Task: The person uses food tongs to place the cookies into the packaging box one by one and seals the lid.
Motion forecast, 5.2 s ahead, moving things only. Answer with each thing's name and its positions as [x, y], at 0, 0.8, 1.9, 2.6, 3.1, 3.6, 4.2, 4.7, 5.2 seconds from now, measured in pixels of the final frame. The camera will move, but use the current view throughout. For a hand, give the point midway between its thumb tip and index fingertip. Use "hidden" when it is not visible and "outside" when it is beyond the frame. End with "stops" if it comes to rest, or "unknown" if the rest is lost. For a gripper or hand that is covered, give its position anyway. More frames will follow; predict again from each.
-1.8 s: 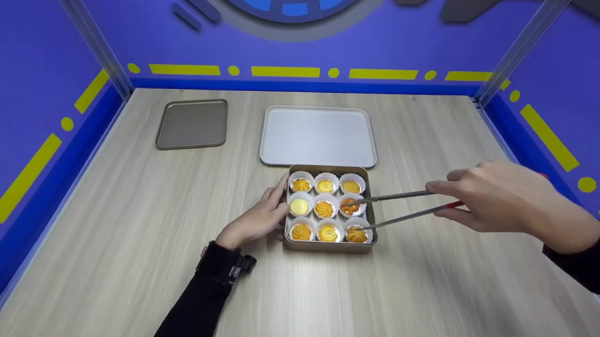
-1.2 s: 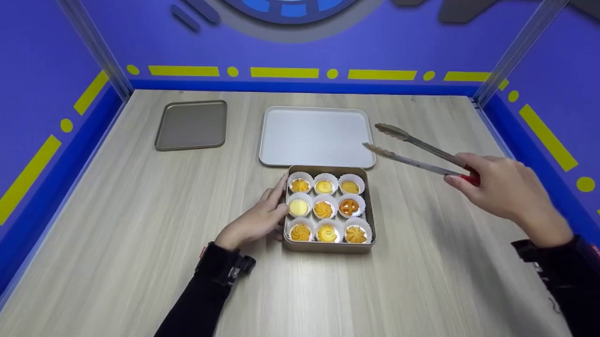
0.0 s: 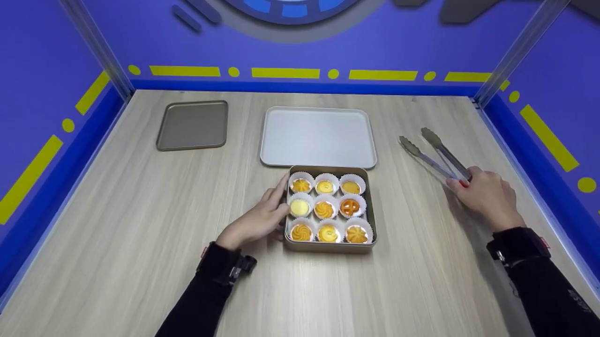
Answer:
square gold tin lid: [193, 124] [193, 124] [193, 124] [193, 124] [193, 124] [193, 124] [195, 124] [192, 132] [222, 129]
left hand: [292, 191] [292, 191] [292, 191] [292, 191] [280, 181] [210, 149] [180, 148] [167, 158] unknown
right hand: [459, 185] [458, 191] [421, 163] [379, 179] [373, 183] stops

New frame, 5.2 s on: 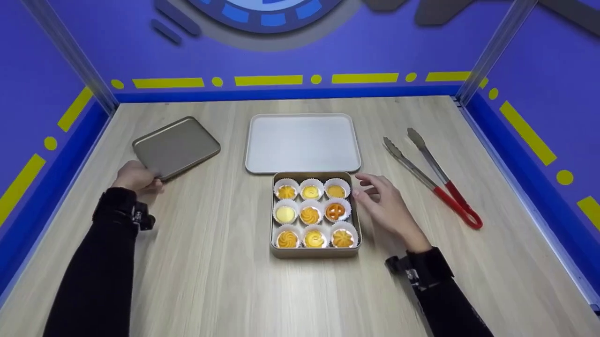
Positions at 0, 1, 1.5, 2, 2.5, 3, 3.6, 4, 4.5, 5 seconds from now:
square gold tin lid: [204, 140] [277, 128] [307, 151] [315, 154] [319, 150] [321, 161] [325, 200] [322, 204] [320, 202] [315, 200]
right hand: [358, 187] [361, 184] [360, 182] [356, 193] [359, 184] [365, 181] [364, 179] [364, 177] [367, 173] [361, 178]

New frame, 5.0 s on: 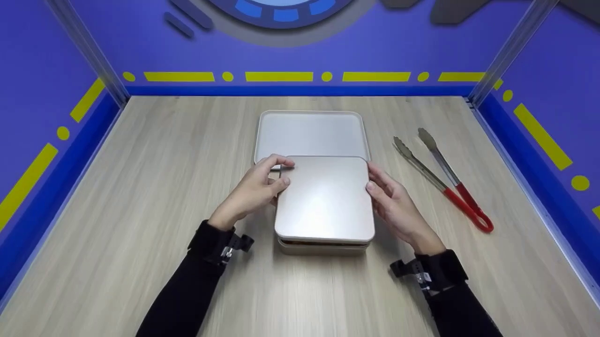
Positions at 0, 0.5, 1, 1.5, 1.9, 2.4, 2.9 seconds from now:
right hand: [370, 177] [366, 182] [362, 187] [361, 190] stops

